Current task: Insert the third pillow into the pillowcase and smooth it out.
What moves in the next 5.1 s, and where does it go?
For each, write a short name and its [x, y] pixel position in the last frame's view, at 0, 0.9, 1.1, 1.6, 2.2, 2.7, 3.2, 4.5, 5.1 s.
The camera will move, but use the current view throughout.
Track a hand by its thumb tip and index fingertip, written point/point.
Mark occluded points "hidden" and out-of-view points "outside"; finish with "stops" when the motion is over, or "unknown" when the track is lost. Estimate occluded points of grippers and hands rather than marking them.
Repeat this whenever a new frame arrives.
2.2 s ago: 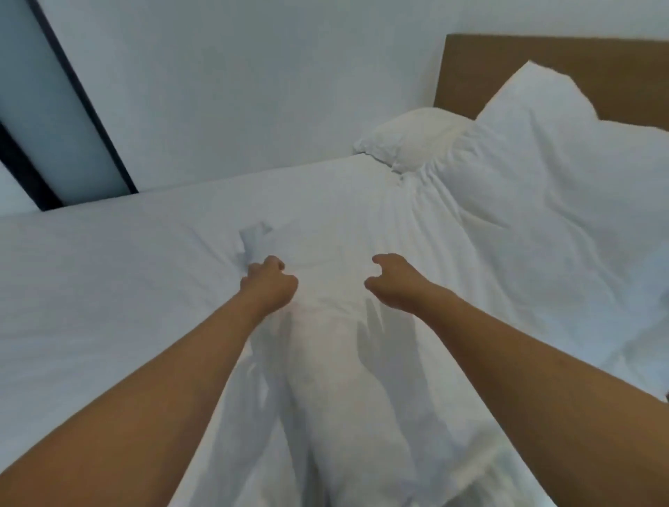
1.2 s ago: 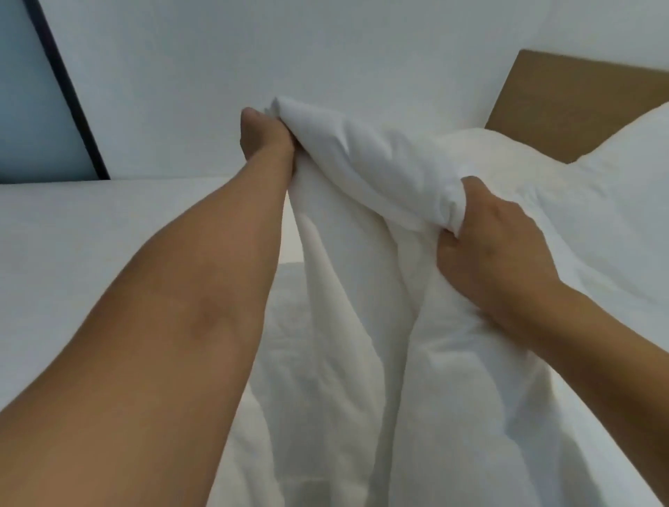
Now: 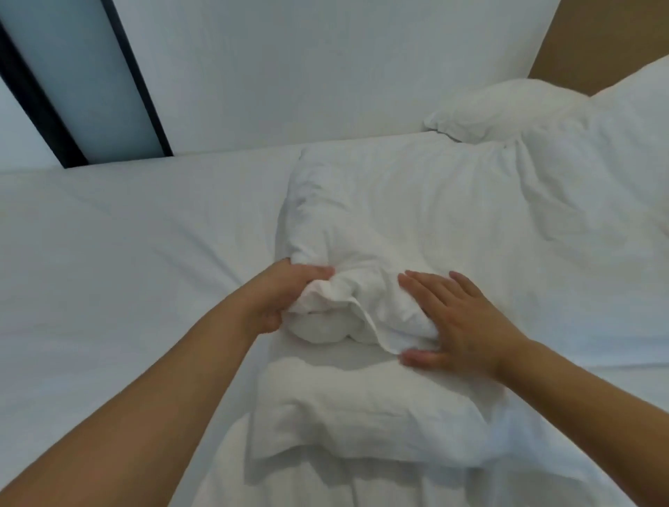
white duvet: [491, 246] [554, 314] [553, 315] [549, 319] [576, 303] [639, 315] [611, 326] [414, 241] [291, 261]
left hand: [342, 258]/[334, 264] [365, 468]/[354, 381] [248, 393]/[265, 331] [309, 484]/[327, 385] [442, 406]/[448, 385] [497, 411]/[502, 349] [544, 501]/[527, 401] [289, 174]/[291, 179] [215, 277]/[208, 249]
right hand: [402, 358]/[402, 278] [471, 405]/[456, 361] [449, 406]/[434, 356] [499, 449]/[465, 361] outside outside outside [315, 341]/[308, 311] [221, 343]/[220, 304]

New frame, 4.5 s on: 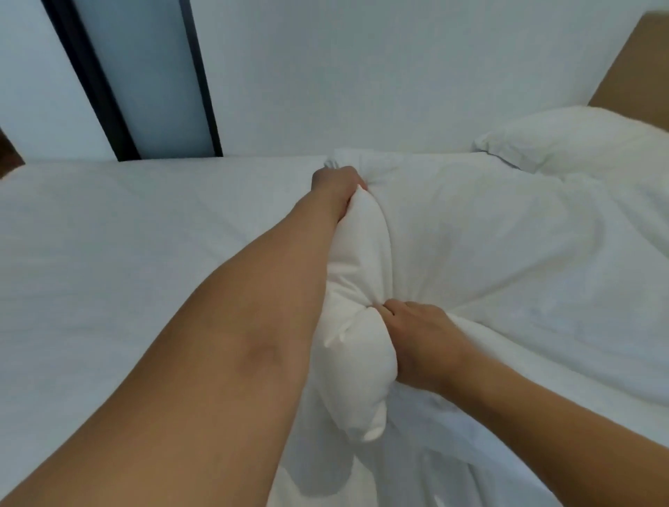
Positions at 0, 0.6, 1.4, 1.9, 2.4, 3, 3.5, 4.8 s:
white duvet: [502, 272] [371, 283] [561, 321] [613, 349] [550, 335] [489, 365] [492, 328] [465, 346]
left hand: [364, 189]/[363, 193] [287, 292]/[276, 260] [566, 382]/[558, 358] [583, 402]/[594, 362] [402, 496]/[406, 435] [427, 495]/[428, 428] [442, 441]/[451, 403] outside/[476, 506]
right hand: [390, 371]/[384, 337] [304, 368]/[294, 321] outside outside outside/[643, 364] [657, 389]/[638, 326] [572, 404]/[556, 370] [597, 416]/[576, 392]

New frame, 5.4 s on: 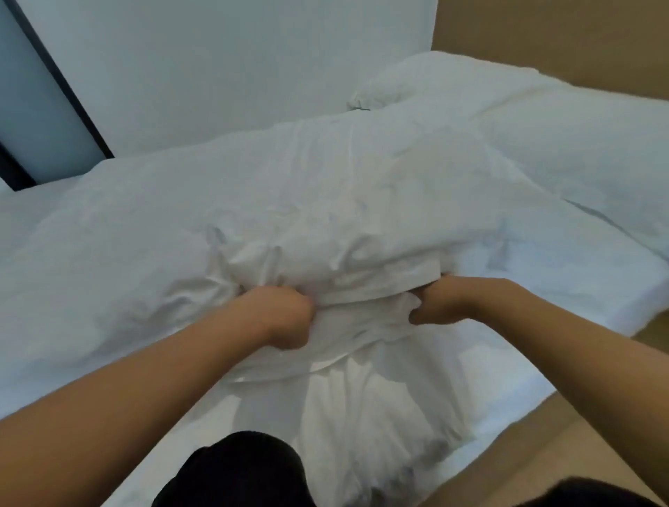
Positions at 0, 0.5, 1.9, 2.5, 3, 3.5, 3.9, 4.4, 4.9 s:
white duvet: [293, 225] [308, 207] [345, 193] [340, 201] [330, 210] [334, 208] [332, 213] [339, 213] [348, 224]
left hand: [309, 320]/[308, 318] [396, 252]/[402, 232] [573, 206]/[536, 162] [483, 101]/[478, 60] [501, 236]/[489, 220] [504, 275]/[486, 228] [516, 250]/[501, 244] [505, 242]/[521, 209] [448, 202]/[442, 186]
right hand: [406, 310]/[395, 281] [518, 180]/[501, 195] outside [666, 136]/outside [625, 211]/[615, 210] outside/[612, 266] [651, 228]/outside outside [498, 195]/[496, 176]

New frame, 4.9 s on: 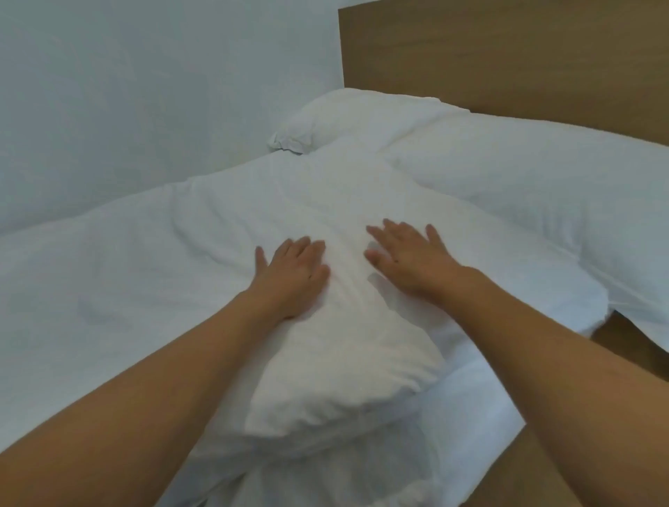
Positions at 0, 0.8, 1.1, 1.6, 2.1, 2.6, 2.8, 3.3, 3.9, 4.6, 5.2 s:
white duvet: [277, 272] [272, 315] [267, 298] [241, 294] [236, 301] [236, 301] [238, 278] [247, 312] [218, 329] [221, 332] [206, 324]
left hand: [320, 266]/[318, 245] [160, 281]/[155, 267] [79, 334]/[69, 319] outside outside [124, 217]/[121, 198] [147, 203]/[150, 193] [127, 237]/[125, 229] outside outside outside
right hand: [371, 252]/[372, 227] [282, 242]/[295, 221] [318, 276]/[339, 258] [240, 462]/[192, 407] [148, 359]/[158, 336] [187, 192]/[189, 171] [207, 191]/[213, 178] [240, 211]/[255, 199] [61, 288]/[92, 266] outside/[12, 347] outside

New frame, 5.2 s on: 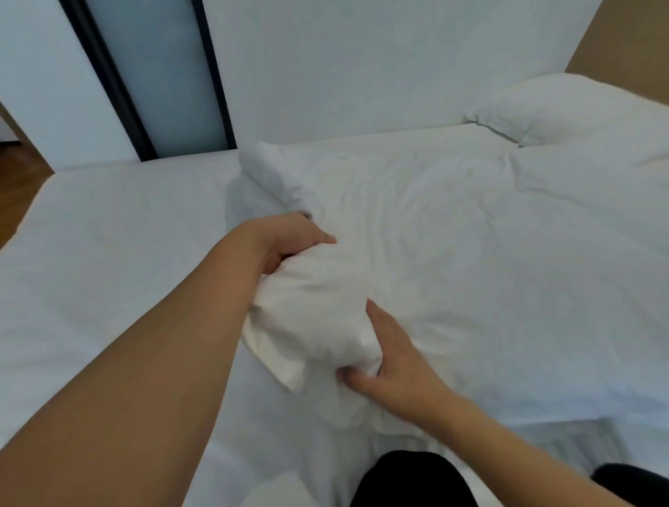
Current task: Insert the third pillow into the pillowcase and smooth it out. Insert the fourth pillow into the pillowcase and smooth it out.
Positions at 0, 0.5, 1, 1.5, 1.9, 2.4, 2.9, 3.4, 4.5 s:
white duvet: [450, 282] [521, 266] [543, 271] [494, 278] [501, 271] [566, 243] [568, 259] [597, 262] [590, 281]
left hand: [338, 241]/[329, 241] [544, 173]/[558, 166] [593, 177]/[597, 165] [606, 408]/[582, 341] [554, 362]/[491, 274] outside [668, 369]/outside outside [641, 224]/[620, 193]
right hand: [332, 370]/[343, 301] [617, 273]/[570, 266] [613, 299]/[600, 288] [580, 253]/[582, 286] [558, 239]/[543, 234] unknown

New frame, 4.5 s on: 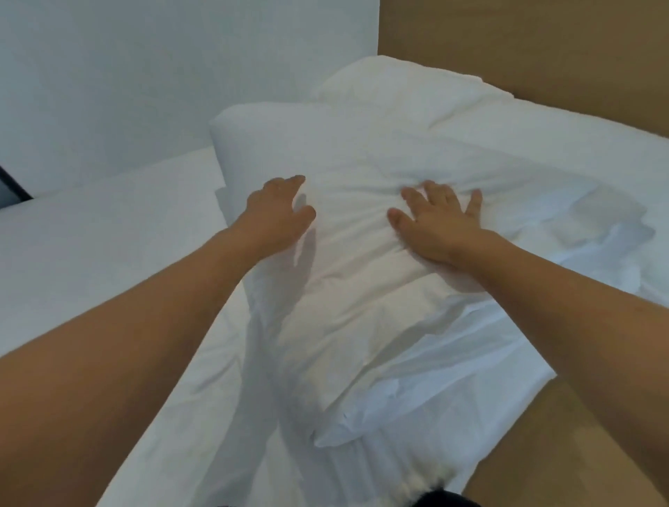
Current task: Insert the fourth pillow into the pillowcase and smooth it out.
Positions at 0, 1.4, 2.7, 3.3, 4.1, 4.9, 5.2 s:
white duvet: [397, 251] [362, 171] [347, 195] [345, 205] [352, 205] [393, 220] [424, 219]
left hand: [311, 205]/[302, 177] [356, 105]/[348, 115] [299, 136]/[283, 127] [301, 149]/[285, 140] [319, 191]/[297, 179] [352, 227]/[328, 214] [398, 281]/[368, 252]
right hand: [394, 210]/[405, 187] [413, 148]/[431, 159] [343, 134]/[343, 120] [351, 147]/[354, 134] [344, 184]/[342, 166] [406, 211]/[409, 193] [438, 241]/[432, 215]

